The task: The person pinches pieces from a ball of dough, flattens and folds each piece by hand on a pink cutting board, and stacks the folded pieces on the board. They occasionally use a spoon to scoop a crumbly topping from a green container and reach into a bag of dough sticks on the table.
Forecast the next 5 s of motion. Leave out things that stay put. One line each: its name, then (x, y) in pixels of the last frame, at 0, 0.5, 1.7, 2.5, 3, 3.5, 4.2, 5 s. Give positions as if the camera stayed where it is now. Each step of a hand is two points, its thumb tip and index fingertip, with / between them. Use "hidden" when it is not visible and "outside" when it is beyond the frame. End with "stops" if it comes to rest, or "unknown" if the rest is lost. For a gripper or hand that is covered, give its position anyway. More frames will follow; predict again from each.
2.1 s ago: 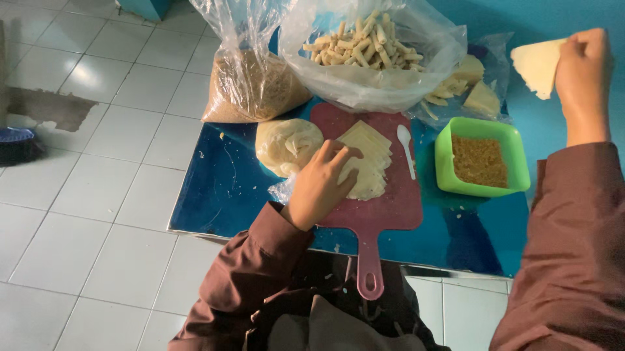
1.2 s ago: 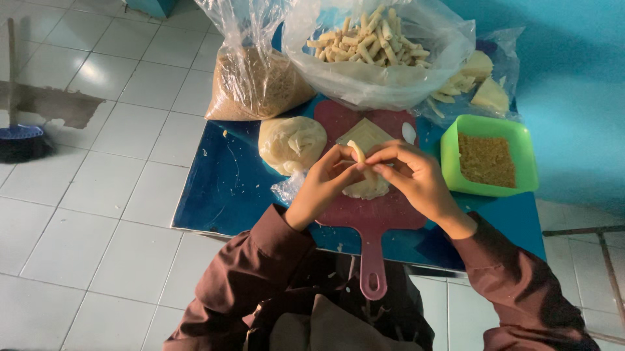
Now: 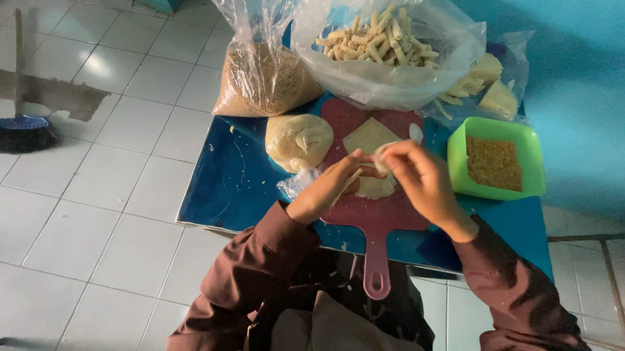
small stack of triangular pastry sheets: (349, 181) (355, 179) (352, 170) (367, 160) (364, 154) (358, 164) (346, 187) hidden
thin triangular pastry sheet: (382, 160) (374, 183) (366, 188) (366, 188) (366, 188) (366, 188) (366, 188) hidden
thin triangular pastry sheet: hidden hidden hidden hidden hidden (382, 163) (364, 155) (372, 183)
left hand: (356, 163)/(370, 166) (365, 180)/(363, 170) (357, 174)/(363, 152) (355, 169)/(368, 155) (362, 169)/(364, 151) (355, 161)/(360, 154) (362, 161)/(375, 164) (365, 180)/(357, 163)
right hand: (392, 162)/(387, 156) (387, 184)/(390, 181) (380, 194)/(385, 176) (372, 182)/(376, 169) (370, 175)/(376, 167) (400, 154)/(397, 156) (386, 174)/(383, 170) (383, 189)/(388, 181)

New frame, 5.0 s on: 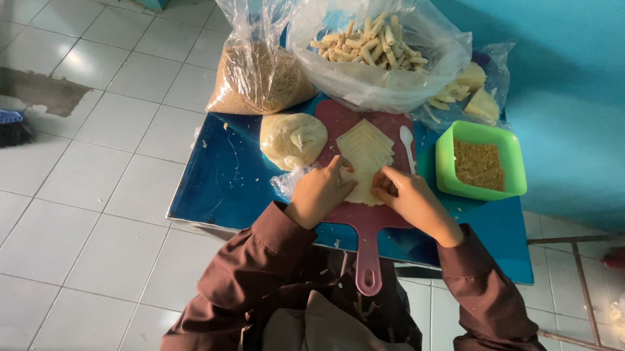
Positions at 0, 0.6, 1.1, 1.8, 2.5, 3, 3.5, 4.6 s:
small stack of triangular pastry sheets: hidden hidden (353, 171) (363, 166) (364, 162) (359, 168) (337, 195) (357, 195)
thin triangular pastry sheet: hidden hidden hidden hidden hidden (391, 158) (391, 159) (366, 195)
left hand: (355, 184)/(347, 167) (356, 187)/(347, 169) (347, 167)/(352, 143) (353, 168)/(362, 145) (360, 173)/(362, 143) (351, 163)/(352, 140) (349, 166)/(370, 171) (356, 192)/(355, 177)
right hand: (373, 193)/(378, 185) (372, 196)/(374, 185) (370, 189)/(371, 174) (374, 178)/(375, 169) (384, 171)/(380, 167) (421, 146)/(410, 148) (410, 158)/(402, 160) (373, 201)/(377, 189)

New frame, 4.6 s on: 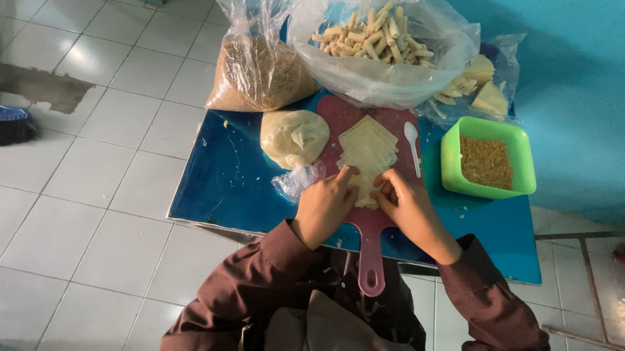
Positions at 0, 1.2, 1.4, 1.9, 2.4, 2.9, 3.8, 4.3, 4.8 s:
white plastic spoon: (414, 146) (414, 146) (414, 146) (414, 146) (414, 146) (414, 130) (406, 131) (394, 147) (386, 159)
small stack of triangular pastry sheets: (357, 190) (367, 198) stops
left hand: (357, 188)/(356, 172) (358, 196)/(359, 172) (358, 197)/(357, 167) (357, 194)/(356, 170) (359, 198)/(359, 169) (218, 126)/(215, 101) (311, 139)/(319, 115) (306, 140)/(315, 117) (330, 160)/(336, 143)
right hand: (374, 197)/(379, 185) (376, 208)/(378, 194) (375, 208)/(377, 190) (378, 205)/(380, 188) (402, 174)/(408, 165) (415, 150)/(421, 141) (405, 145)/(408, 134) (389, 164)/(390, 155) (385, 176)/(386, 167)

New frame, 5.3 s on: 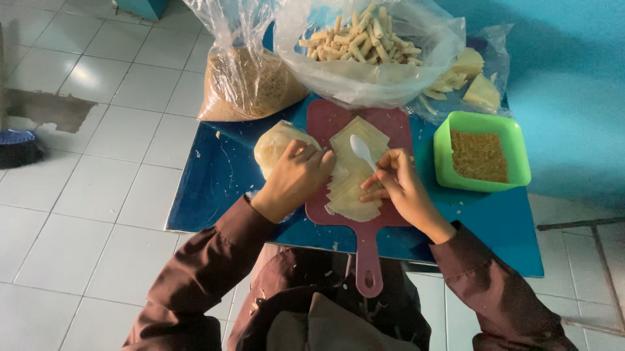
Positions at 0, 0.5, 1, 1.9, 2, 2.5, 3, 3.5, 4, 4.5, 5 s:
white plastic spoon: (367, 157) (367, 157) (365, 158) (373, 191) (370, 191) (363, 200) (366, 194) (369, 189) (372, 176) (368, 181) (370, 162)
left hand: (326, 171)/(328, 157) (330, 189)/(336, 176) (335, 192)/(342, 181) (335, 195)/(343, 184) (337, 197)/(347, 184) (336, 200)/(345, 189) (326, 187)/(323, 179) (310, 191)/(317, 177) (350, 219)/(356, 199) (351, 219)/(358, 196) (346, 220)/(357, 198)
right hand: (379, 172)/(382, 166) (377, 173)/(380, 167) (376, 174)/(379, 167) (385, 209)/(382, 195) (383, 216)/(379, 199) (376, 225)/(370, 208) (385, 217)/(374, 204) (388, 204)/(377, 189) (397, 195)/(379, 180) (395, 198)/(376, 184) (394, 178)/(377, 166)

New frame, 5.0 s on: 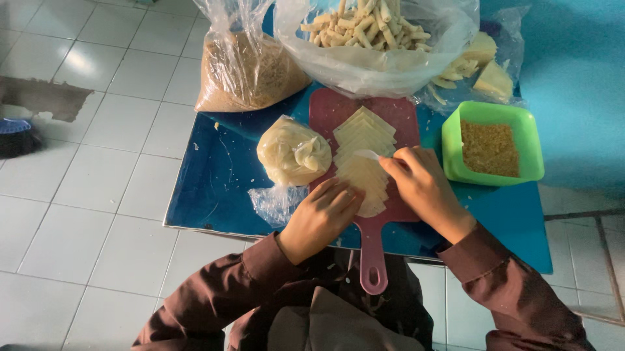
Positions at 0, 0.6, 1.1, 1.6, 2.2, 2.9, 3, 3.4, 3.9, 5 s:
white plastic spoon: (375, 156) (382, 161) (383, 162) (379, 177) (384, 177) (382, 178) (376, 183) (383, 162) (389, 163) (382, 150)
right hand: (399, 171)/(382, 159) (400, 167)/(394, 161) (405, 168)/(394, 161) (401, 183)/(389, 176) (406, 183)/(394, 175) (407, 188)/(395, 179) (400, 191)/(387, 182) (404, 173)/(392, 162) (411, 173)/(398, 163) (404, 161)/(390, 151)

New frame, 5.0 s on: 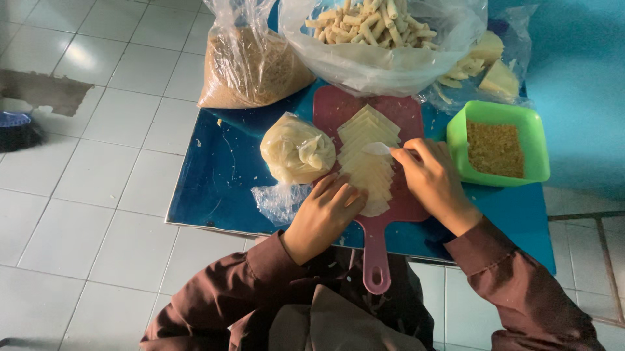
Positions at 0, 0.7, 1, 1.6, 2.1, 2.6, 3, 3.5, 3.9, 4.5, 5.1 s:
white plastic spoon: (385, 149) (388, 134) (383, 145) (389, 143) (386, 135) (389, 121) (386, 126) (386, 132) (389, 119) (397, 118) (385, 121)
left hand: (351, 210)/(365, 193) (350, 206)/(362, 187) (346, 181)/(354, 151) (349, 177)/(354, 154) (352, 177)/(356, 156) (352, 178)/(355, 158) (352, 178)/(355, 159) (351, 178)/(354, 158) (353, 177)/(356, 160) (354, 175)/(356, 162) (358, 174)/(358, 165)
right hand: (406, 161)/(392, 151) (405, 142)/(399, 135) (404, 153)/(396, 144) (411, 147)/(401, 140) (408, 145)/(393, 137) (410, 129)/(397, 123) (407, 131)/(394, 125) (407, 140)/(394, 134) (406, 124)/(400, 119) (420, 123)/(407, 120) (407, 126)/(394, 122)

